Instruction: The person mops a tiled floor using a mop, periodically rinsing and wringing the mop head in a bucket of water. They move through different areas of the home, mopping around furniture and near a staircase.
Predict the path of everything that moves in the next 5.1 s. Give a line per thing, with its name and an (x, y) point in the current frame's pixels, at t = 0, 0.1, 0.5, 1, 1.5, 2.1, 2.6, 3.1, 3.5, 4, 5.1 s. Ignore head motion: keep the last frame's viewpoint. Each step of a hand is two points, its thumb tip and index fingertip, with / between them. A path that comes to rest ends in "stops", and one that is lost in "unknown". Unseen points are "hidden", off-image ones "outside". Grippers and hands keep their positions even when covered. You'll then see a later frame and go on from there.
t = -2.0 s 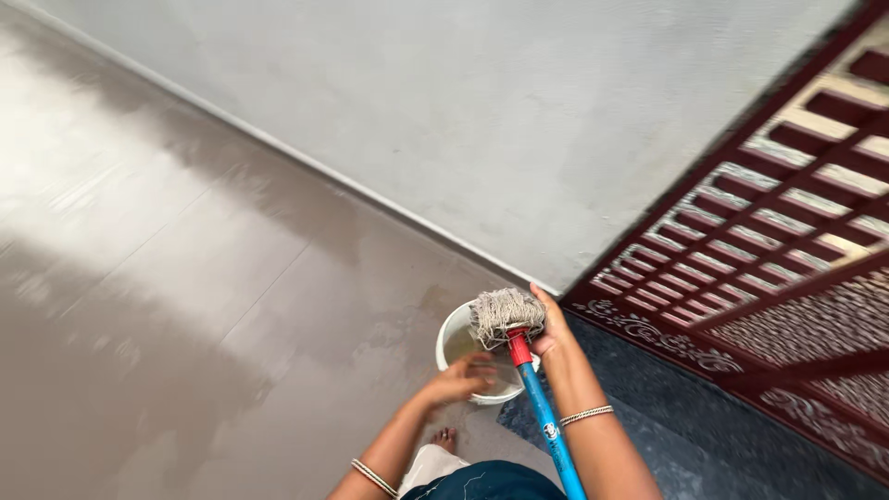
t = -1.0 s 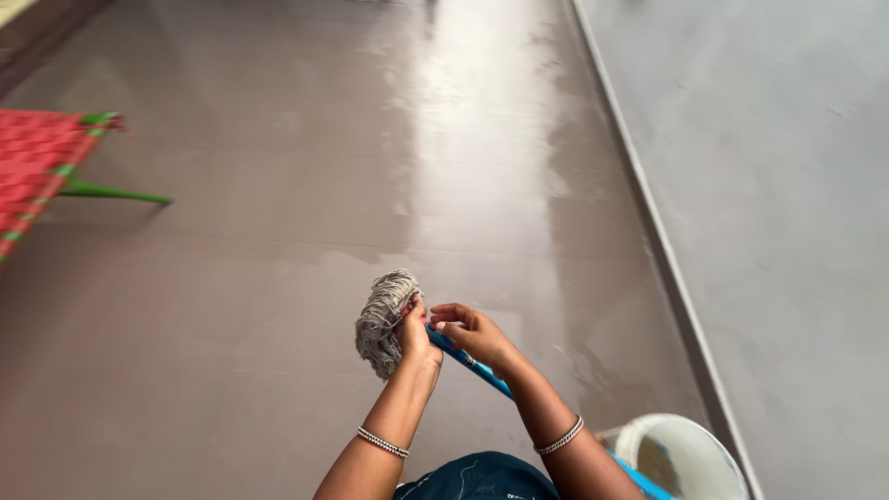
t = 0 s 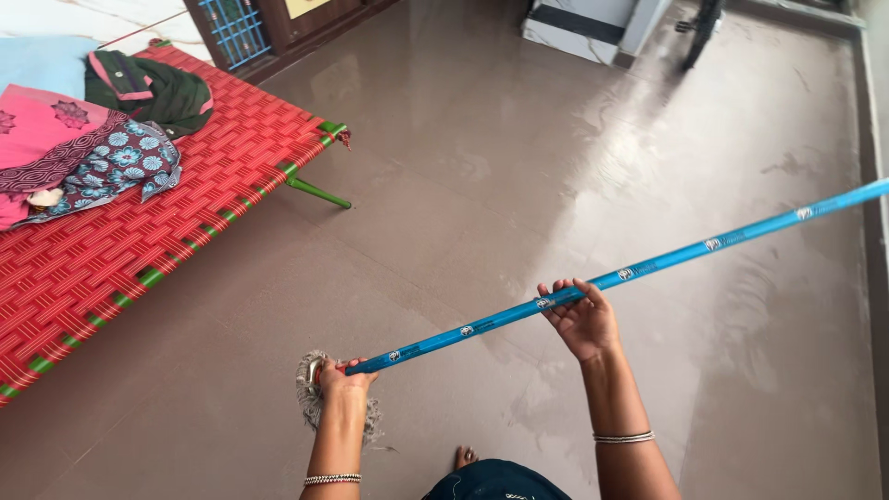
string mop with blue handle: (514, 314) (512, 284) (535, 222) (560, 92) (483, 72) (486, 18) outside outside outside outside outside
left hand: (324, 363)/(340, 369) (333, 356)/(348, 356) (337, 307)/(343, 308) (430, 72)/(435, 80) (525, 37)/(527, 37) (518, 22)/(504, 32) outside outside outside outside outside
right hand: (578, 281)/(571, 286) (583, 236)/(566, 245) (672, 128)/(657, 144) (702, 85)/(680, 97) (515, 84)/(509, 85) (482, 62)/(486, 69) (459, 20)/(466, 19) outside outside outside outside

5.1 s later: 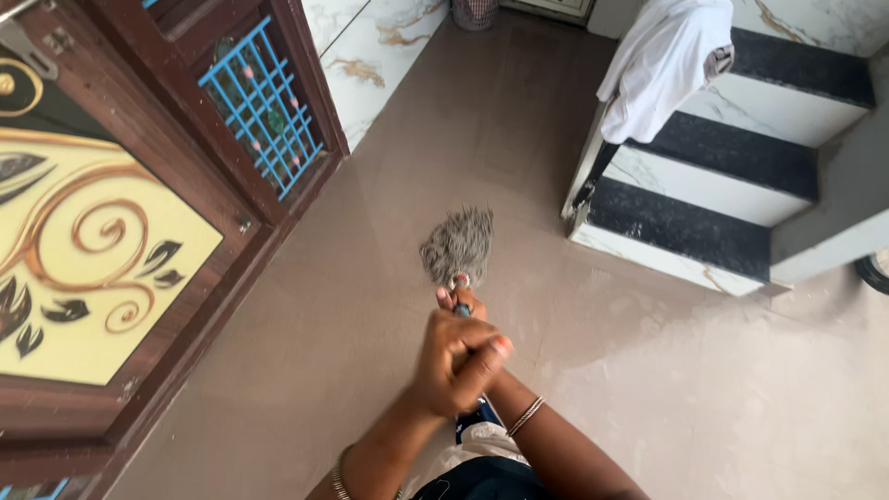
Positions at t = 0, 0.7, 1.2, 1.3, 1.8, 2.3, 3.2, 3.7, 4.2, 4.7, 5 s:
string mop with blue handle: (460, 282) (471, 113) (474, 52) (474, 38) outside outside outside outside outside outside outside
left hand: (502, 351)/(482, 372) (482, 165)/(473, 182) (489, 64)/(480, 80) (491, 57)/(480, 71) (485, 10)/(478, 24) outside outside outside outside outside outside
right hand: (447, 311)/(457, 305) (465, 194)/(459, 171) (449, 102)/(463, 112) (452, 91)/(464, 100) (458, 36)/(465, 39) outside outside (463, 5)/outside outside outside outside/(424, 1)

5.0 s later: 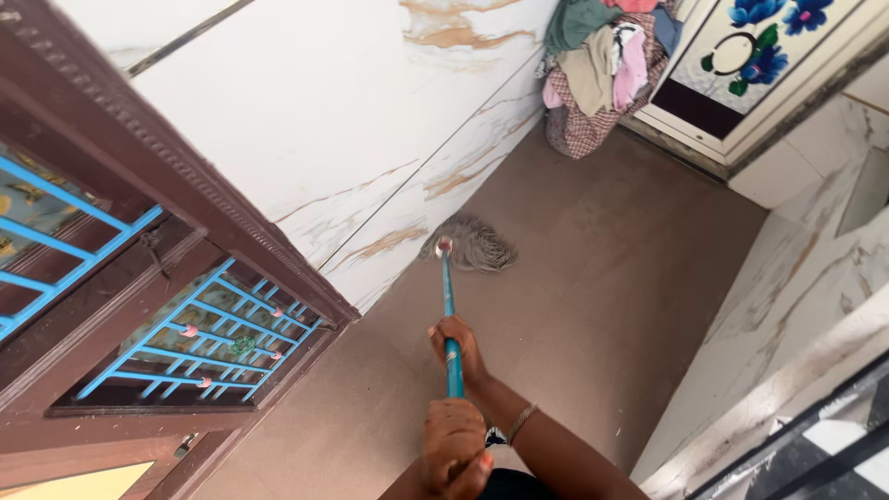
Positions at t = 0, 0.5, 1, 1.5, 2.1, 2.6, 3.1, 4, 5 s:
string mop with blue handle: (447, 289) (448, 231) (508, 145) (552, 137) (597, 154) (622, 155) (670, 103) (731, 92) (840, 120)
left hand: (492, 459)/(466, 461) (383, 307)/(389, 329) (475, 201)/(466, 233) (550, 204)/(545, 217) (551, 107)/(548, 157) (660, 183)/(624, 202) (664, 152)/(653, 162) (675, 71)/(656, 108) (857, 122)/(829, 132)
right hand: (431, 329)/(447, 344) (401, 270)/(414, 276) (456, 193)/(469, 206) (519, 204)/(529, 198) (528, 201)/(539, 207) (585, 203)/(591, 221) (633, 172)/(634, 149) (655, 132)/(659, 138) (766, 161)/(772, 182)

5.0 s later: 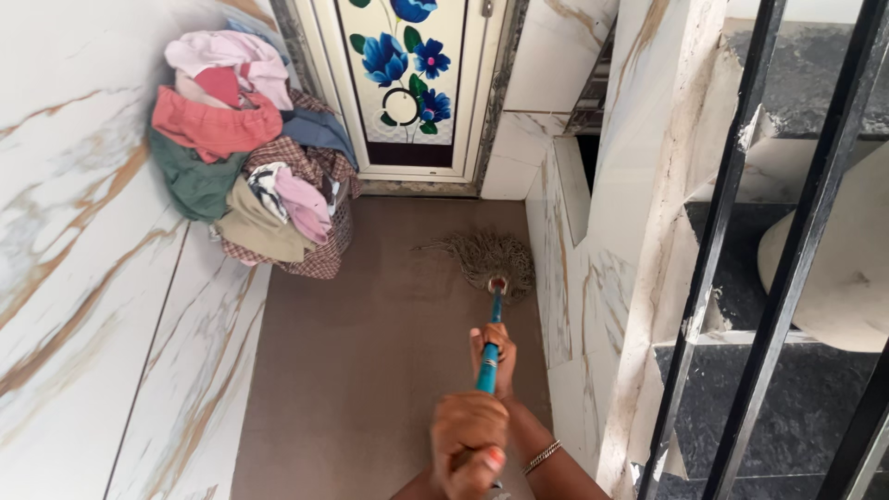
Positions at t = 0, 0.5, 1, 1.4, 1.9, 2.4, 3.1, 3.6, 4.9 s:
string mop with blue handle: (496, 308) (512, 230) (498, 270) (508, 445) outside (545, 476) (533, 460) outside outside
left hand: (493, 449)/(477, 452) (512, 350)/(497, 348) (425, 371)/(422, 379) outside outside outside outside outside outside
right hand: (470, 329)/(489, 349) (486, 272)/(499, 280) (456, 308)/(460, 309) (454, 432)/(456, 427) outside (514, 468)/(528, 478) (496, 477)/(506, 470) outside outside

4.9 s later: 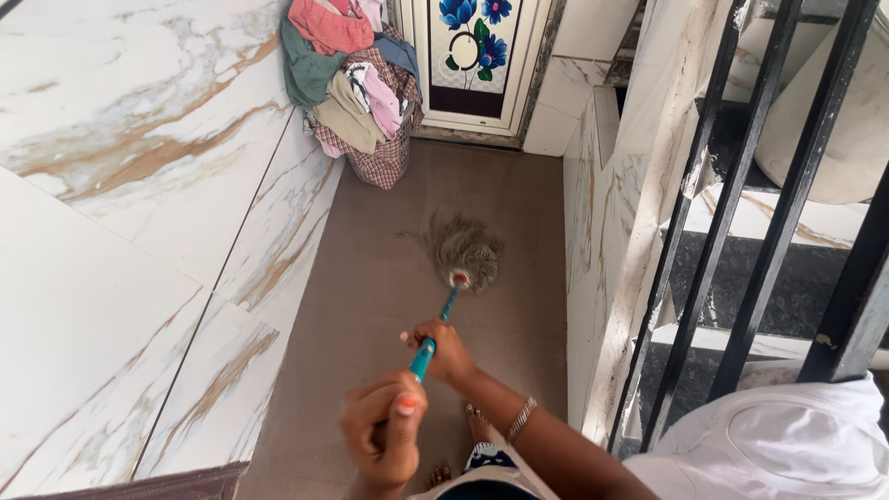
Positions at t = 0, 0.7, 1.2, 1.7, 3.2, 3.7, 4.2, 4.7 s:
string mop with blue handle: (449, 304) (481, 207) (484, 199) (440, 329) (532, 429) outside outside outside
left hand: (410, 396)/(415, 420) (491, 278)/(478, 293) (521, 257)/(509, 273) (427, 427)/(414, 457) outside outside outside outside
right hand: (404, 339)/(426, 348) (468, 275)/(475, 247) (477, 259)/(473, 230) (401, 363)/(414, 365) (467, 437)/(469, 437) outside outside outside

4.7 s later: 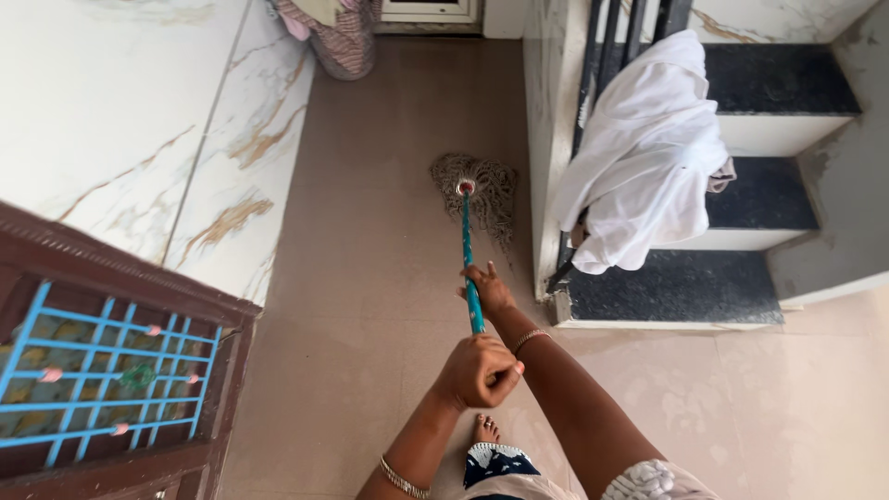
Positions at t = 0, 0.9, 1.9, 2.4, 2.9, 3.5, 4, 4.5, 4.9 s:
string mop with blue handle: (467, 242) (354, 493) (365, 277) outside outside (239, 387) (202, 384) outside outside
left hand: (518, 367)/(497, 381) outside (423, 365)/(413, 390) outside outside outside outside outside outside
right hand: (455, 291)/(462, 273) (345, 498)/outside (379, 324)/(379, 308) outside outside (290, 444)/(271, 417) (242, 425)/(237, 421) outside outside

